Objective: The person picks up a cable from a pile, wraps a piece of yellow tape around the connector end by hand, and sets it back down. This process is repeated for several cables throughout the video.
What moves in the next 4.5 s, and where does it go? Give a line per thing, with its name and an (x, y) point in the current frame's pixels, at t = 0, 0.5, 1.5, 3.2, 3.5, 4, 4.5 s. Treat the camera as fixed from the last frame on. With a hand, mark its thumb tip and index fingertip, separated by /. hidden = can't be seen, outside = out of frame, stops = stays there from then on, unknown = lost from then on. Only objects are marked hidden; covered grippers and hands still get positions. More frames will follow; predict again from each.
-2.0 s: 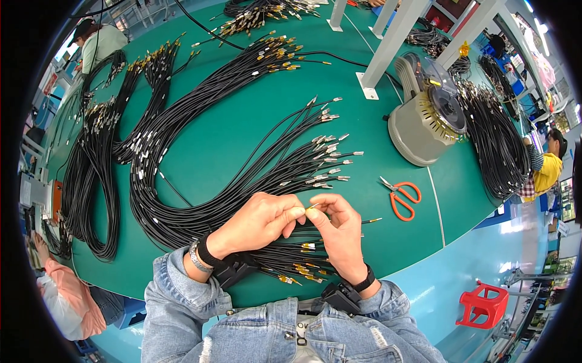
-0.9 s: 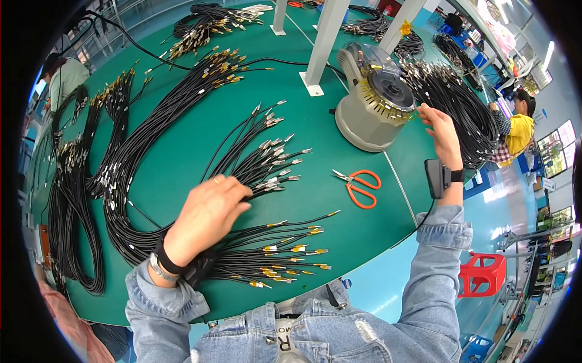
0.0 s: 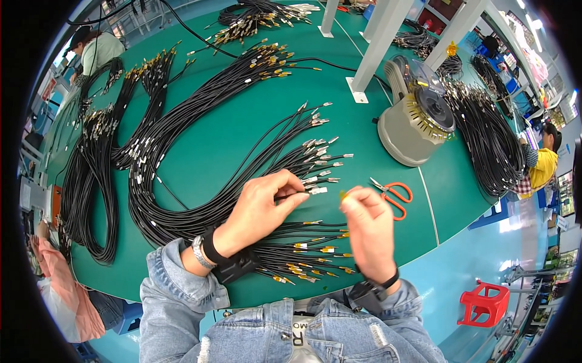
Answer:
piece of yellow tape: (344, 195) (314, 201) stops
left hand: (303, 199)/(298, 193) (304, 206)/(303, 193) (303, 208)/(302, 198) (304, 204)/(305, 197) (303, 204)/(302, 203) (303, 203)/(303, 206) (305, 203)/(305, 210)
right hand: (346, 204)/(347, 202) (316, 211)/(318, 207) stops

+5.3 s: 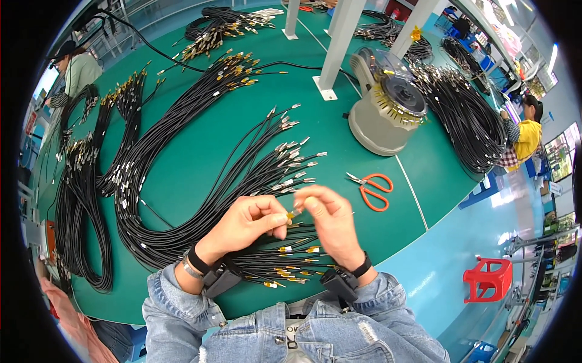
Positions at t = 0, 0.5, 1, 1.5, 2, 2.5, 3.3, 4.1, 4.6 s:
black cable with metal connector: (287, 216) (294, 241) hidden hidden hidden hidden hidden hidden hidden
black cable with metal connector: hidden hidden (265, 193) (278, 200) (274, 206) (275, 206) (277, 207) stops
piece of yellow tape: hidden (427, 117) (439, 115) (322, 197) (286, 206) stops
left hand: (285, 216)/(286, 223) (286, 241)/(287, 237) (259, 203)/(256, 196) (276, 208)/(270, 203) (276, 210)/(270, 199) (276, 210)/(269, 199) (276, 212)/(271, 202) (274, 215)/(281, 202) (271, 213)/(276, 202)
right hand: (306, 199)/(300, 197) (434, 118)/(430, 118) (444, 116)/(440, 120) (323, 203)/(322, 201) (288, 213)/(286, 210) stops

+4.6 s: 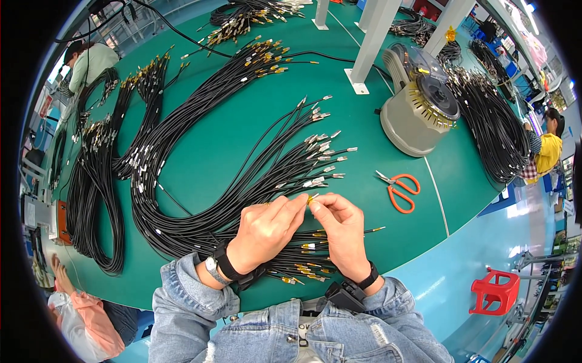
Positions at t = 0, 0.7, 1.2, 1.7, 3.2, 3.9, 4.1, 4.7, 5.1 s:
black cable with metal connector: (306, 201) (303, 200) (303, 202) (303, 203) (314, 226) stops
black cable with metal connector: hidden hidden hidden hidden hidden (297, 190) (298, 190) (307, 190) (310, 191)
piece of yellow tape: (310, 200) (308, 199) (309, 200) (310, 202) (320, 225) stops
piece of yellow tape: hidden hidden hidden hidden hidden hidden hidden (456, 118) (408, 162)
left hand: (296, 207)/(303, 196) (299, 206)/(298, 199) (299, 205)/(297, 204) (299, 204)/(298, 211) (313, 223)/(308, 219) (289, 199)/(284, 195) (292, 197)/(287, 194) (303, 197)/(303, 187) (308, 200)/(306, 192)
right hand: (312, 207)/(311, 205) (311, 208)/(309, 207) (309, 208)/(309, 208) (310, 209)/(310, 208) (388, 177)/(383, 169) (477, 122)/(471, 123) (477, 126)/(471, 126) (464, 121)/(460, 122) (410, 167)/(405, 170)

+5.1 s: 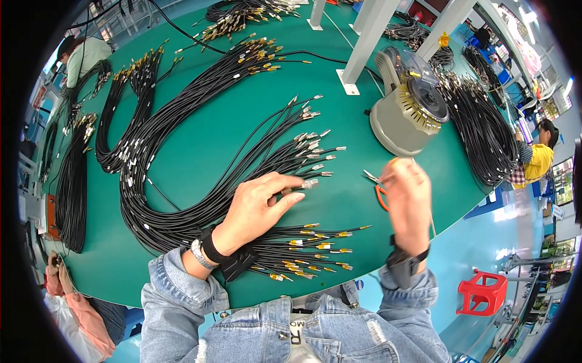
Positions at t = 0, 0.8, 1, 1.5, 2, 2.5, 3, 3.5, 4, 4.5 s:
black cable with metal connector: (298, 188) (300, 207) (300, 207) (300, 206) (302, 207) (308, 203) (298, 203) stops
piece of yellow tape: (397, 162) (309, 204) (308, 203) (306, 204) (307, 206) (306, 204) (305, 203) (304, 200) (302, 203) (306, 199)
left hand: (297, 197)/(295, 189) (298, 211)/(291, 210) (297, 211)/(291, 210) (295, 211)/(291, 210) (290, 213)/(293, 213) (293, 214)/(310, 201) (295, 208)/(301, 196) (298, 209)/(299, 198) (297, 205)/(302, 197) (296, 204)/(295, 200)
right hand: (398, 167)/(392, 170) (312, 213)/(312, 209) (310, 212)/(311, 209) (310, 212)/(311, 210) (310, 210)/(311, 211) (312, 211)/(311, 211) (318, 211)/(311, 209) (307, 209)/(306, 210) stops

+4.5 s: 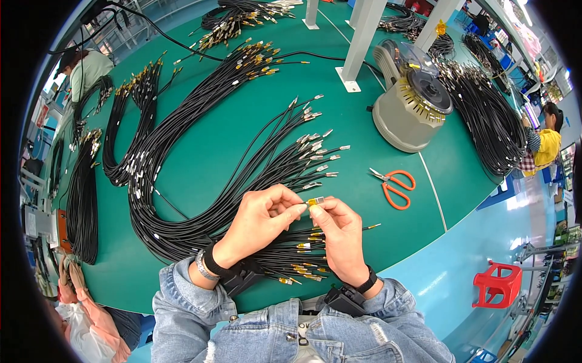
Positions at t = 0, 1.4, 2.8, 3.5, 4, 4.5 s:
black cable with metal connector: (304, 203) (307, 212) (305, 219) hidden hidden hidden
black cable with metal connector: hidden hidden (295, 197) (306, 205) stops
piece of yellow tape: (312, 201) (311, 211) (323, 214) hidden hidden hidden
piece of yellow tape: hidden hidden (455, 129) (314, 207) stops
left hand: (301, 208)/(300, 204) (304, 213)/(305, 224) (287, 205)/(285, 198) (304, 208)/(301, 202) stops
right hand: (312, 211)/(311, 210) (319, 209)/(312, 206) (461, 129)/(456, 134) (317, 214)/(317, 213) stops

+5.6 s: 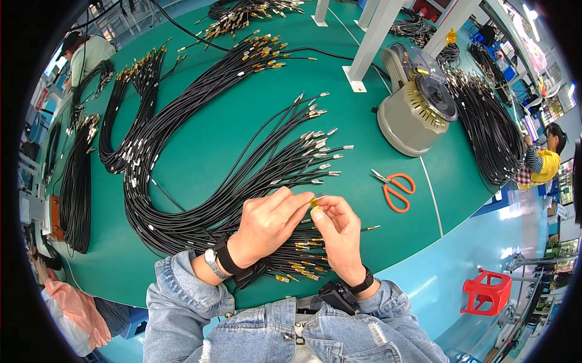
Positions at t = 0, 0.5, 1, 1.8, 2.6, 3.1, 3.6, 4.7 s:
black cable with metal connector: (310, 201) (304, 200) (306, 202) (310, 207) (309, 221) (311, 223) (311, 223) hidden
black cable with metal connector: hidden hidden hidden hidden hidden hidden (286, 181) (312, 193)
piece of yellow tape: (314, 202) (312, 200) (312, 201) (313, 206) (320, 219) (324, 221) (324, 221) hidden
piece of yellow tape: hidden hidden hidden hidden hidden (442, 122) (409, 162) (318, 198)
left hand: (303, 205)/(308, 195) (303, 206)/(302, 199) (304, 207)/(302, 203) (306, 207)/(305, 214) (304, 216)/(301, 213) (296, 211)/(294, 204) (279, 190)/(277, 184) (306, 198)/(305, 195)
right hand: (313, 211)/(314, 203) (314, 211)/(313, 208) (314, 209)/(313, 208) (314, 207)/(315, 202) (416, 166)/(410, 162) (449, 123)/(444, 123) (416, 166)/(411, 174) (321, 205)/(322, 206)

